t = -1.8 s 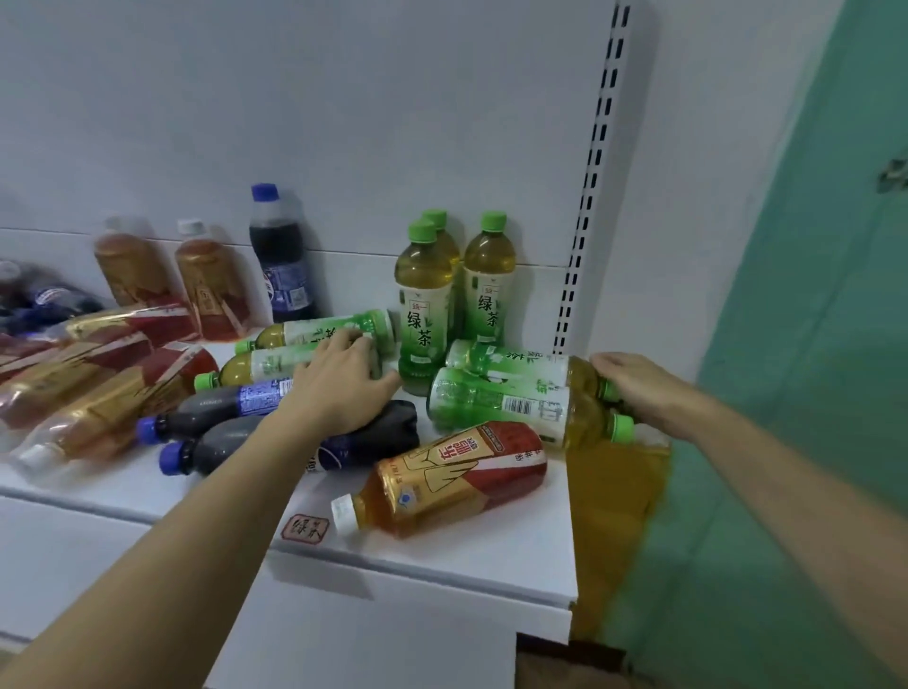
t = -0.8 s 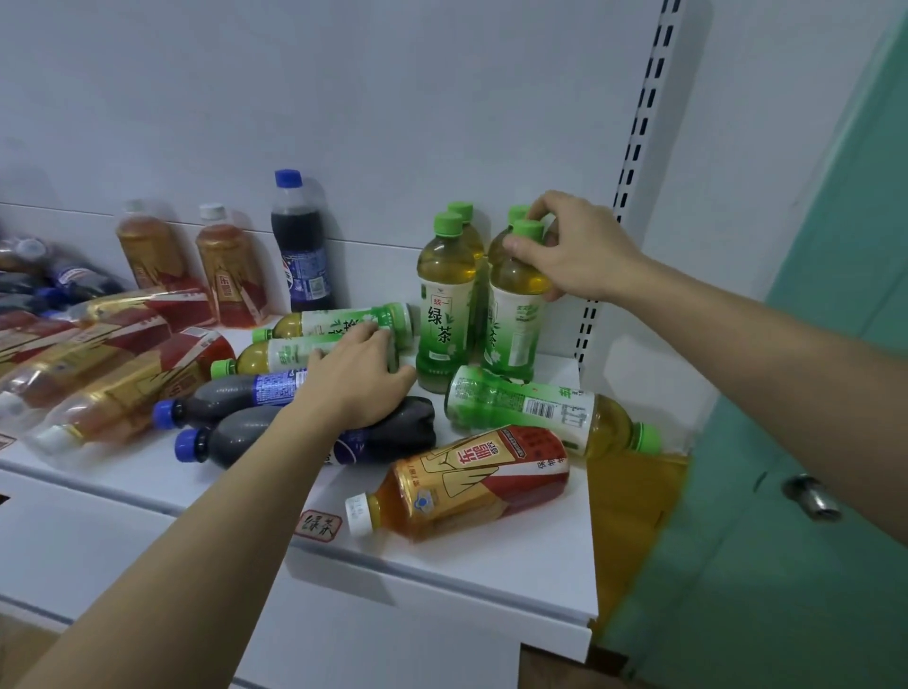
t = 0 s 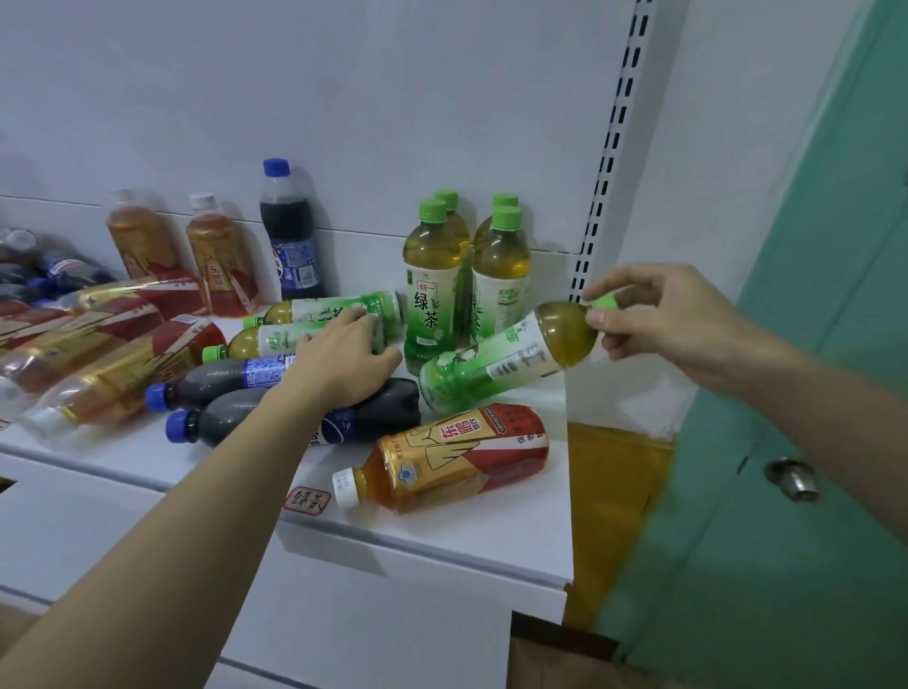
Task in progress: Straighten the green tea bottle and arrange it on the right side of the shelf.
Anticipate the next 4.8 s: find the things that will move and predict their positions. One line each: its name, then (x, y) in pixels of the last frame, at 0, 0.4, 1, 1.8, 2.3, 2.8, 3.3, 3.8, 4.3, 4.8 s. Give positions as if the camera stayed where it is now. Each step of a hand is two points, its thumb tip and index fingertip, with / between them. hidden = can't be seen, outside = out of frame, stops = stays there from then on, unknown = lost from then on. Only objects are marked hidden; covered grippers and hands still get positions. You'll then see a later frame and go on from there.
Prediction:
green tea bottle: (514, 355) (474, 321) (458, 299) stops
green tea bottle: (326, 310) (326, 310) (326, 310) (335, 308) (297, 280) (291, 283) (209, 280) (226, 280) stops
green tea bottle: (277, 341) (277, 341) (277, 341) (277, 341) (277, 341) (277, 341) (277, 341) (308, 316) (292, 268) (305, 263)
left hand: (395, 347)/(376, 315) (376, 347)/(378, 330) (254, 294)/(279, 283) (194, 307)/(208, 313) (197, 309)/(214, 313) (208, 303)/(210, 319) (189, 303)/(200, 327) (193, 302)/(203, 327) (193, 303)/(201, 327) (161, 273)/(157, 277)
right hand: (589, 323)/(585, 306) (452, 244)/(459, 226) (377, 225)/(373, 189) (205, 358)/(231, 336) (238, 217)/(258, 221) (267, 201)/(296, 209) (194, 202)/(213, 212) (313, 340)/(311, 295) (281, 278)/(305, 259) (304, 300)/(315, 266)

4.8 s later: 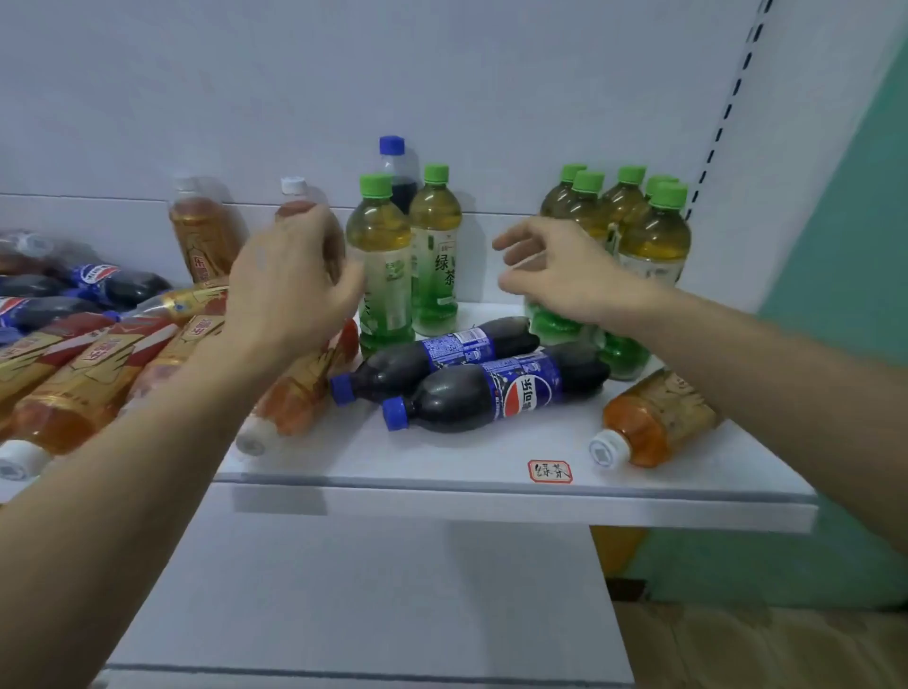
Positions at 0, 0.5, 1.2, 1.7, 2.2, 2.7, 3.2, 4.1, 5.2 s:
amber drink bottle with white cap: (660, 416) (681, 426) (674, 342) stops
Pepsi bottle: (499, 389) (499, 389) (499, 389) (501, 391) (480, 312) (556, 286) stops
Pepsi bottle: (437, 358) (437, 358) (437, 358) (437, 358) (437, 358) (437, 358) (428, 357) (450, 277) (424, 256)
amber drink bottle with white cap: (301, 393) (301, 393) (301, 393) (301, 393) (301, 393) (301, 393) (301, 393) (301, 393) (138, 300)
left hand: (354, 258)/(344, 264) (552, 380)/(542, 366) (494, 459)/(485, 392) (318, 401)/(312, 365) (327, 382)/(329, 364) (322, 375)/(334, 365) (310, 370)/(321, 355) (325, 359)/(329, 369) (130, 315)/(146, 314)
right hand: (496, 277)/(493, 242) (706, 455)/(633, 384) (673, 360)/(686, 313) (518, 416)/(524, 324) (457, 351)/(483, 275) (529, 281)/(590, 241) (451, 389)/(406, 327) (432, 303)/(496, 237) (251, 274)/(291, 222)

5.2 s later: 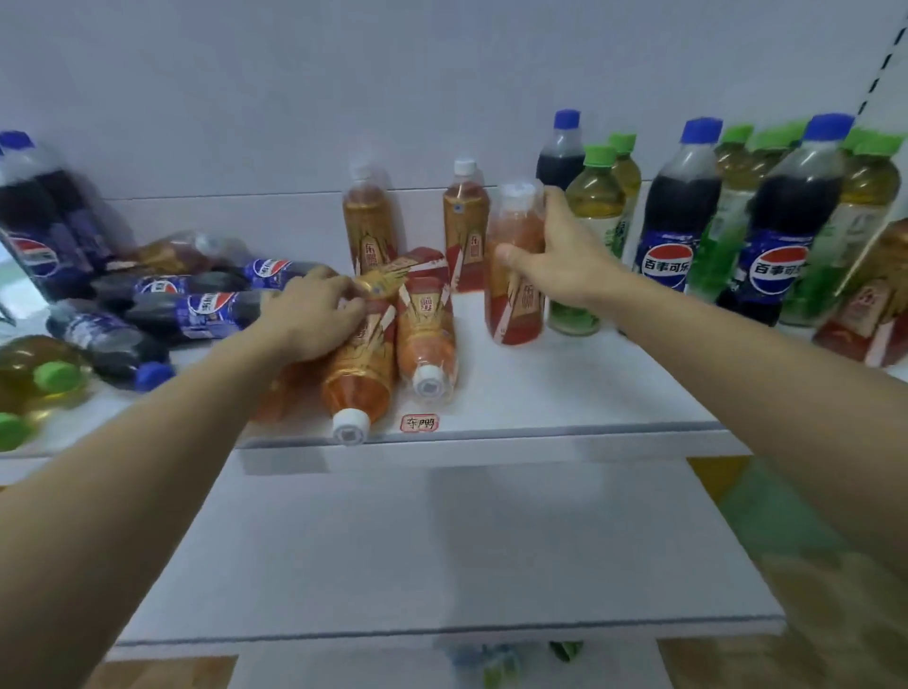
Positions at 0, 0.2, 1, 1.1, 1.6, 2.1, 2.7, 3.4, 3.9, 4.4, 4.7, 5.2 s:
amber drink bottle with white cap: (516, 264) (491, 263) (352, 264) stops
amber drink bottle with white cap: (400, 271) (400, 271) (355, 286) (357, 287) (372, 237) (335, 235) stops
amber drink bottle with white cap: (427, 334) (427, 334) (427, 334) (427, 334) (427, 334) (427, 334) (413, 282) (392, 292) stops
amber drink bottle with white cap: (362, 367) (362, 367) (362, 367) (362, 367) (362, 367) (362, 367) (362, 367) (362, 367) (342, 303) (378, 281) (378, 290) (378, 290)
amber drink bottle with white cap: (288, 391) (288, 391) (288, 391) (288, 391) (288, 391) (288, 391) (288, 391) (288, 391) (288, 391) (288, 391) (288, 391) (263, 301)
left hand: (371, 296)/(360, 297) (364, 297)/(367, 297) (338, 327)/(314, 297) (339, 327)/(317, 298) (344, 322)/(318, 296) (341, 320)/(316, 298) (341, 318)/(314, 297) (308, 296)/(301, 307) (251, 366)/(256, 359) (257, 379)/(262, 357) (269, 380)/(266, 361) (265, 369)/(261, 370)
right hand: (501, 247)/(523, 196) (495, 237)/(522, 207) (365, 294)/(331, 289) (363, 297)/(327, 295) (360, 206)/(386, 185) (416, 258)/(395, 242) (406, 277)/(407, 226) (400, 298)/(332, 266) (314, 290)/(302, 265) (347, 228)/(343, 229) (304, 323)/(223, 293) (234, 256)/(217, 208)

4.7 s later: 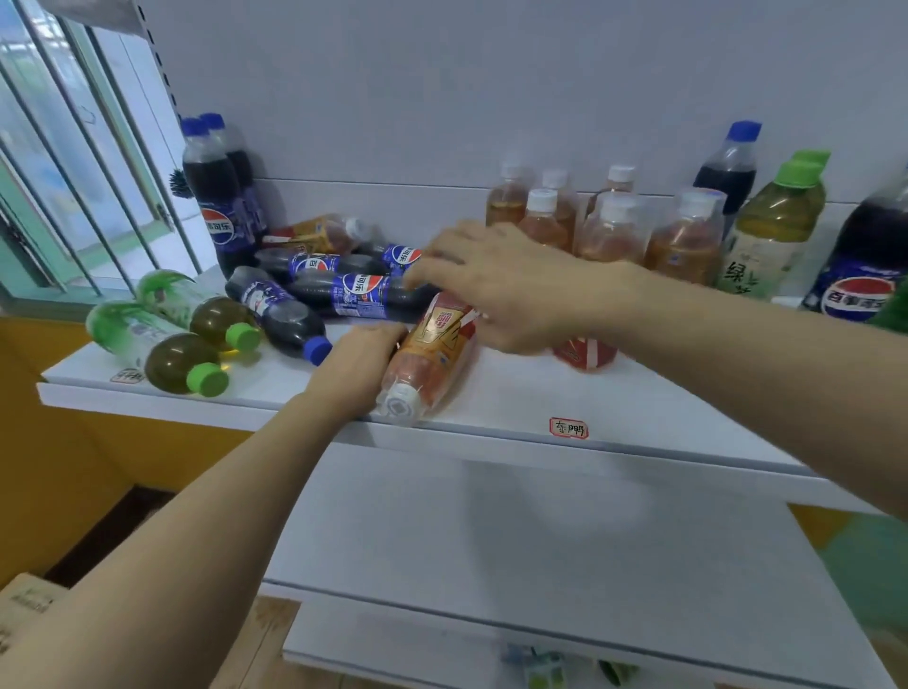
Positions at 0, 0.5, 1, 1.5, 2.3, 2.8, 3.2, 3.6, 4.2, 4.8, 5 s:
amber drink bottle with white cap: (430, 352) (457, 294) (453, 287) (412, 296) stops
amber drink bottle with white cap: (315, 234) (315, 234) (315, 234) (291, 234) (274, 209) (255, 204) stops
Pepsi bottle: (362, 294) (362, 294) (362, 294) (362, 294) (362, 294) (362, 294) (351, 280) (292, 218) (281, 216) stops
Pepsi bottle: (318, 264) (318, 264) (318, 264) (318, 264) (318, 264) (318, 264) (318, 264) (318, 264) (318, 264) (285, 235) (283, 213)
left hand: (414, 364)/(411, 345) (412, 353)/(405, 353) (377, 323)/(373, 330) (224, 269)/(231, 270) (238, 267)/(226, 278) (239, 266)/(220, 279) (288, 272)/(274, 279) (280, 270)/(266, 279) stops
right hand: (477, 317)/(410, 281) (437, 249)/(422, 202) (445, 215)/(430, 197) (315, 214)/(354, 195) (266, 165)/(283, 149) (375, 284)/(373, 249) (405, 300)/(403, 261) (293, 157)/(312, 150) (365, 184)/(368, 209) (347, 188)/(362, 199) (295, 133)/(327, 134)

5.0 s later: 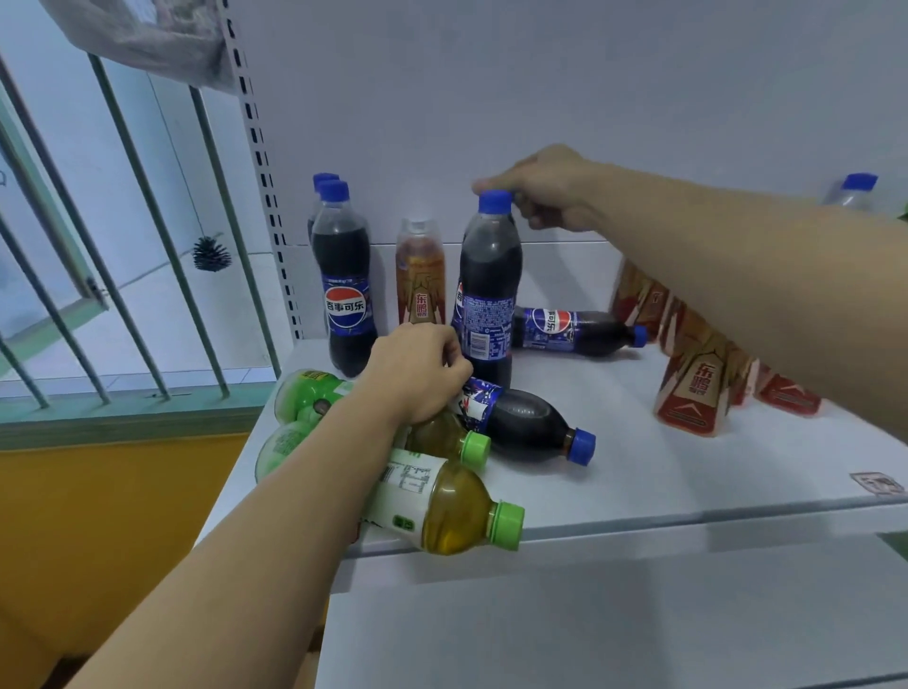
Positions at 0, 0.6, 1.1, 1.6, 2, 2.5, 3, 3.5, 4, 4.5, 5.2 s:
Pepsi bottle: (465, 284) (468, 244) stops
Pepsi bottle: (565, 331) (565, 331) (566, 307) (534, 272) (535, 285) stops
Pepsi bottle: (514, 422) (514, 422) (514, 422) (514, 422) (514, 422) (520, 419) (503, 328) (485, 326) (480, 319) stops
green tea bottle: (416, 500) (416, 500) (416, 500) (416, 500) (416, 500) (416, 500) (416, 500) (416, 500) (386, 529) (343, 393) (286, 362)
green tea bottle: (423, 433) (423, 433) (423, 433) (423, 433) (423, 433) (423, 433) (423, 433) (423, 433) (423, 433) (423, 433) (385, 424)
left hand: (466, 358)/(455, 370) (466, 357)/(457, 367) (469, 356)/(457, 369) (469, 355)/(458, 368) (468, 355)/(458, 367) (471, 329)/(464, 338) (370, 370)/(367, 377) (377, 381)/(370, 386) (382, 367)/(368, 367) (293, 383)/(299, 408) (265, 405)/(288, 416)
right hand: (474, 194)/(494, 193) (558, 293)/(565, 276) (568, 318)/(594, 298) (515, 239)/(539, 188) (518, 229)/(545, 160) (532, 459)/(565, 412) (493, 258)/(517, 242) (454, 242)/(483, 208) (388, 633)/(427, 519) (349, 332)/(387, 311) (417, 381)/(443, 383)

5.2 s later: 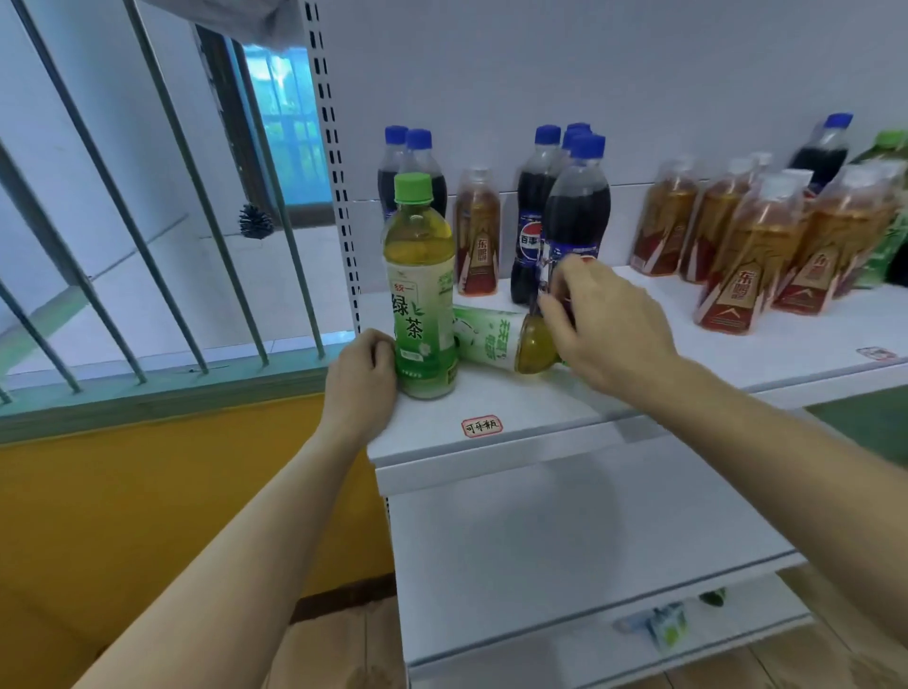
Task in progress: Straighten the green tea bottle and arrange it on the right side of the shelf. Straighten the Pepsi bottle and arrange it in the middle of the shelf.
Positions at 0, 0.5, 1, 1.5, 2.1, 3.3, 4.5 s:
green tea bottle: (499, 340) (494, 290) (462, 265) (452, 263) (452, 263) hidden hidden
left hand: (380, 338)/(397, 348) (389, 358)/(405, 343) (381, 366)/(402, 351) (408, 418)/(388, 378) (841, 365)/(820, 323) outside outside
right hand: (538, 294)/(558, 294) (533, 229)/(547, 239) (426, 181)/(436, 174) (549, 309)/(532, 250) outside outside outside

